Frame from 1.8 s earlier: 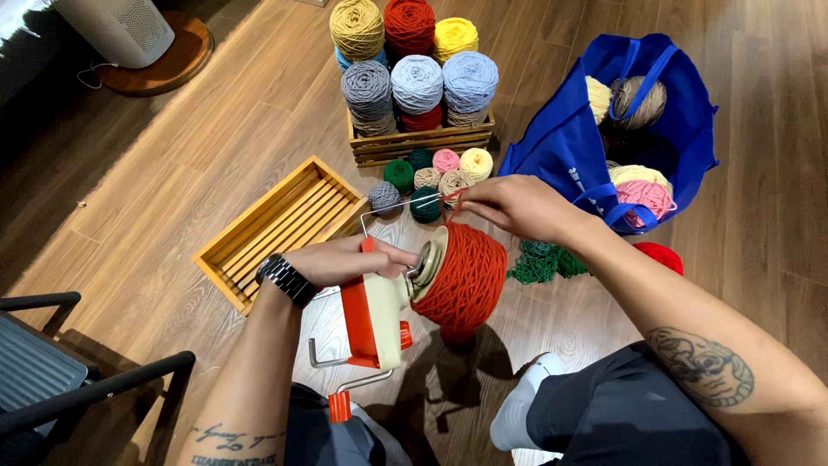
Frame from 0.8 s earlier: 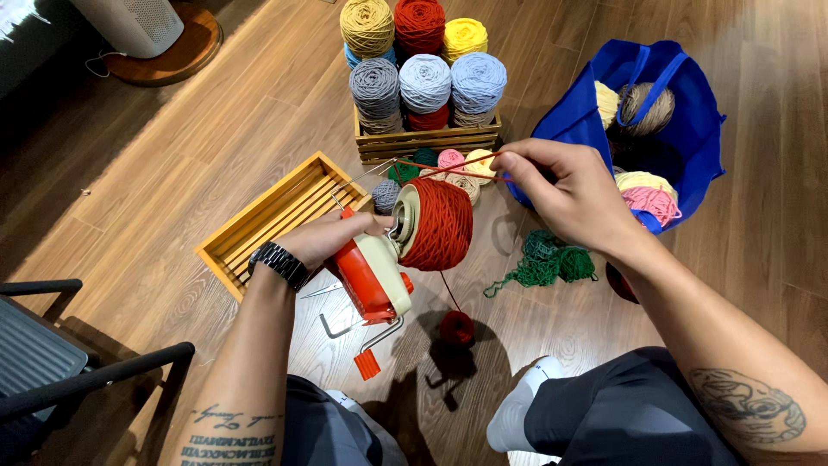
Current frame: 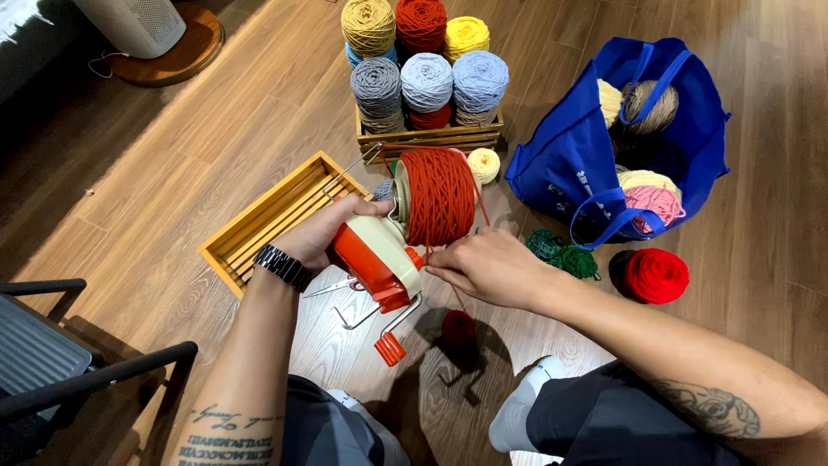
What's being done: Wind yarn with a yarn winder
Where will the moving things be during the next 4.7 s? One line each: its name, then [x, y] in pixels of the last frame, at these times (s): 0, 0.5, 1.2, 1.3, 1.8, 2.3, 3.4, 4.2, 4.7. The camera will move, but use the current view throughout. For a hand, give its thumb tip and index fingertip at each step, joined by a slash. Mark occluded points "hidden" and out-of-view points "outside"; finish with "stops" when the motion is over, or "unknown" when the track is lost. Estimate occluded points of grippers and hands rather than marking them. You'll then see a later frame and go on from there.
red and cream yarn winder with red yarn on its spool: [389, 243] [383, 268] [387, 263] [385, 255] [384, 241] [387, 268] [384, 247] [385, 281] [387, 287]
left hand: [380, 211]/[397, 210] [373, 234]/[407, 226] [389, 237]/[387, 238] [383, 230]/[386, 228] [373, 207]/[390, 208] [374, 235]/[406, 225] [376, 216]/[395, 209] [370, 248]/[403, 238] [383, 258]/[409, 249]
right hand: [436, 268]/[437, 273] [472, 239]/[469, 236] [461, 232]/[456, 237] [461, 249]/[456, 254] [442, 283]/[450, 296] [470, 236]/[475, 230] [442, 284]/[453, 295] [469, 239]/[474, 235] [476, 209]/[480, 213]

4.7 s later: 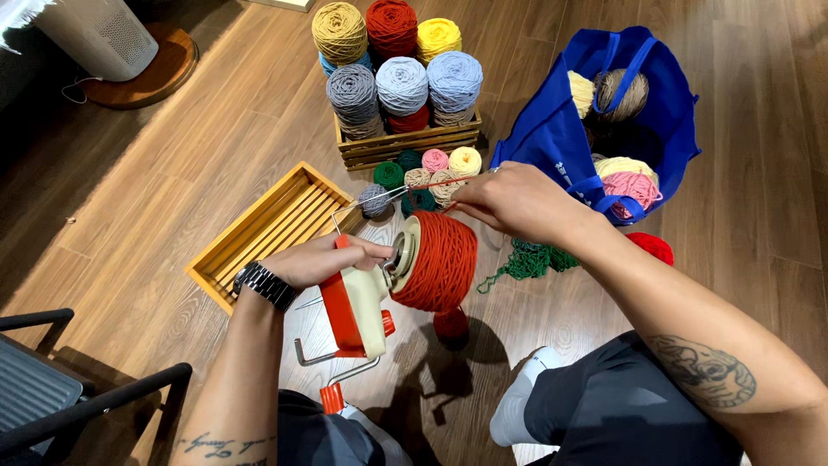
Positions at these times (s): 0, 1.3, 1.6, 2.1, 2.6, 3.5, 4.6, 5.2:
red and cream yarn winder with red yarn on its spool: [374, 290] [363, 266] [371, 285] [368, 287] [363, 271] [354, 252] [362, 280] [343, 259]
small red yarn ball: [450, 324] [404, 290] [403, 299] hidden hidden hidden [364, 229] [364, 232]
left hand: [367, 262]/[394, 251] [342, 231]/[382, 223] [351, 255]/[386, 244] [346, 256]/[386, 243] [359, 241]/[375, 234] [327, 216]/[362, 205] [351, 249]/[371, 243] [322, 225]/[356, 213]
right hand: [455, 206]/[460, 210] [452, 242]/[445, 240] [465, 205]/[453, 203] [471, 206]/[463, 208] [448, 215]/[448, 224] [426, 266]/[428, 280] [460, 217]/[474, 225] [432, 283]/[437, 295]

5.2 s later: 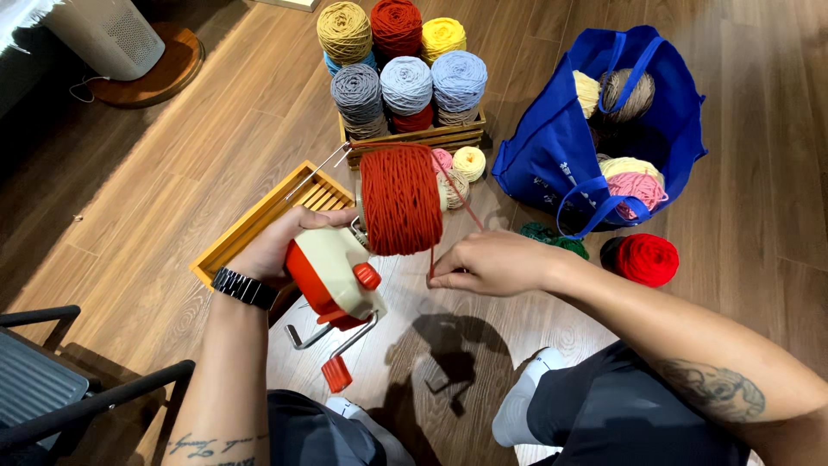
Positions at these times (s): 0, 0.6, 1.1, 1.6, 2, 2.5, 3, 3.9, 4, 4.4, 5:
red and cream yarn winder with red yarn on its spool: [347, 256] [364, 294] [346, 253] [343, 260] [354, 292] [353, 266] [345, 255] [356, 261] [354, 259] [374, 263] [372, 274]
left hand: [327, 222]/[361, 210] [359, 263]/[385, 260] [335, 222]/[357, 219] [312, 222]/[353, 213] [347, 263]/[375, 259] [344, 237]/[362, 233] [322, 218]/[360, 207] [359, 230]/[354, 235] [350, 227]/[362, 227] [348, 229]/[380, 217] [372, 243]/[365, 250]
right hand: [435, 281]/[440, 293] [459, 208]/[459, 211] [431, 271]/[440, 279] [432, 259]/[435, 265] [452, 198]/[453, 202] [432, 249]/[436, 256] [425, 283]/[422, 288] [431, 266]/[436, 275] [431, 287]/[440, 294] [426, 281]/[426, 287] [451, 206]/[457, 212]

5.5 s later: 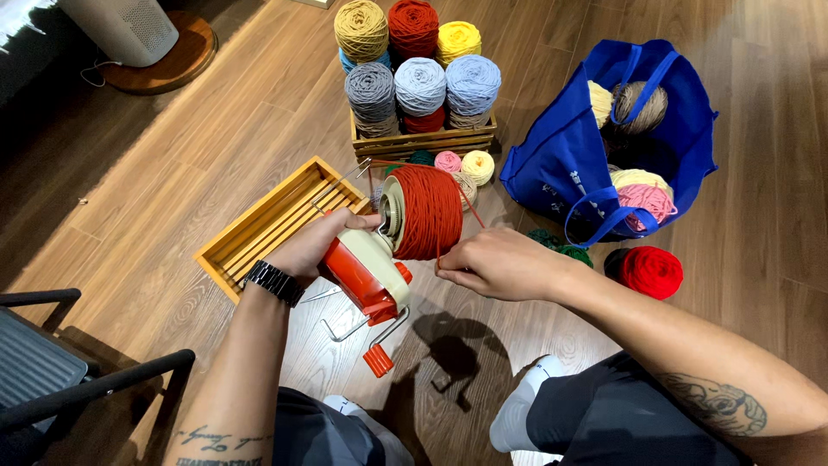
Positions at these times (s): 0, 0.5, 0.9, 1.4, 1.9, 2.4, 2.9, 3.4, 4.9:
red and cream yarn winder with red yarn on its spool: [376, 254] [381, 271] [386, 280] [373, 249] [383, 284] [380, 285] [371, 250] [381, 296] [372, 246]
small red yarn ball: [378, 223] [381, 221] [376, 230] [371, 229] [368, 228] [366, 232] [361, 233] [357, 234] hidden
left hand: [372, 223]/[386, 226] [363, 233]/[400, 226] [393, 249]/[395, 253] [362, 214]/[382, 215] [366, 247]/[404, 240] [383, 260]/[390, 258] [358, 215]/[379, 210] [375, 264]/[405, 253] [362, 216]/[367, 220]
right hand: [446, 273]/[458, 283] [454, 256]/[447, 257] [466, 203]/[480, 215] [438, 292]/[437, 303] [459, 246]/[451, 238] [458, 211]/[456, 213] [430, 286]/[416, 295] [460, 226]/[449, 221] [482, 262]/[478, 283]

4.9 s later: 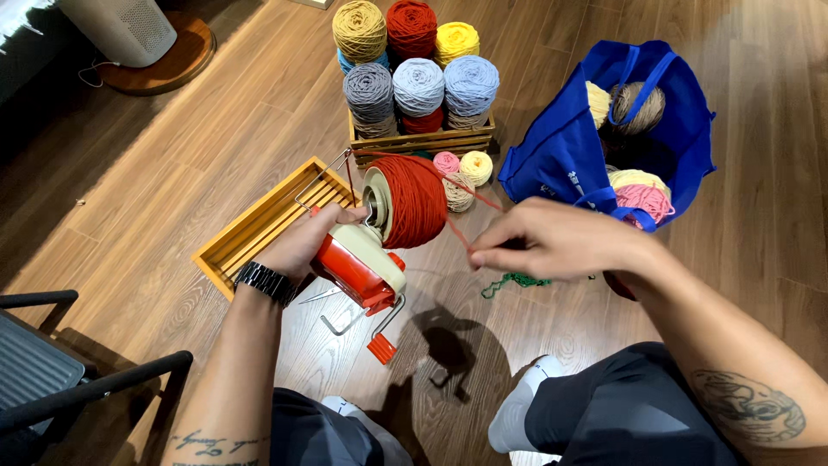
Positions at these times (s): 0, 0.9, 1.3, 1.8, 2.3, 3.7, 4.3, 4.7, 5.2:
red and cream yarn winder with red yarn on its spool: [371, 246] [393, 288] [387, 291] [378, 255] [383, 249] [378, 259] [384, 251] [386, 265] [389, 303]
left hand: [362, 216]/[367, 219] [378, 249]/[416, 244] [392, 263]/[406, 258] [380, 224]/[378, 236] [357, 212]/[386, 209] [379, 230]/[376, 242] [358, 212]/[387, 208] [359, 224]/[399, 220] [390, 270]/[411, 271]
right hand: [482, 262]/[478, 283] [449, 230]/[444, 232] [465, 209]/[468, 212] [447, 270]/[444, 275] [423, 268]/[419, 271] [448, 255]/[442, 257] [427, 277]/[420, 282] [452, 256]/[447, 249] [468, 202]/[469, 207]

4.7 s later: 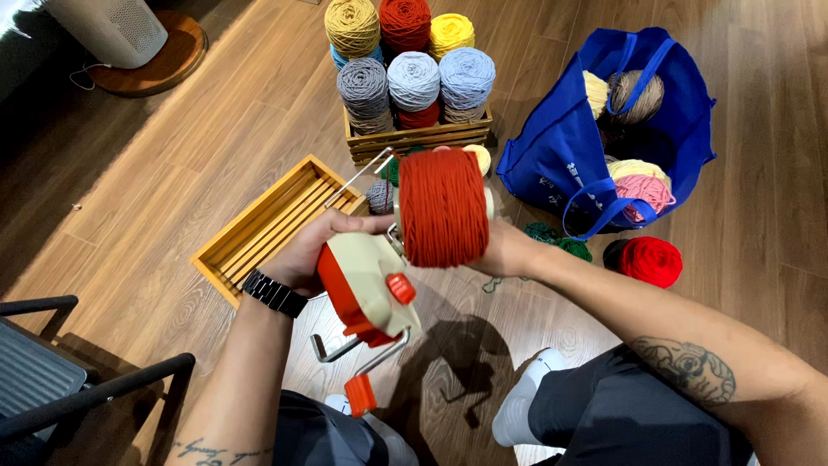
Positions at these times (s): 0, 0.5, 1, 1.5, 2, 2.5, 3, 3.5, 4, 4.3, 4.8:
red and cream yarn winder with red yarn on its spool: [384, 263] [388, 301] [367, 259] [369, 245] [384, 300] [375, 260] [373, 253] [380, 296] [374, 259] [375, 247] [366, 287]
left hand: [355, 222]/[396, 216] [388, 268]/[409, 268] [368, 228]/[376, 231] [343, 208]/[373, 203] [383, 268]/[410, 264] [372, 230]/[382, 235] [347, 215]/[380, 208] [380, 263]/[404, 262] [371, 228]/[373, 234] [357, 213]/[380, 210] [350, 252]/[382, 243]
right hand: [451, 252]/[446, 245] [465, 197]/[467, 202] [435, 268]/[429, 283] [420, 276]/[427, 288] [464, 206]/[464, 210] [439, 260]/[430, 269] [425, 266]/[418, 275] [461, 208]/[460, 210] [447, 253]/[436, 259] [425, 286]/[434, 303] [457, 233]/[451, 228]

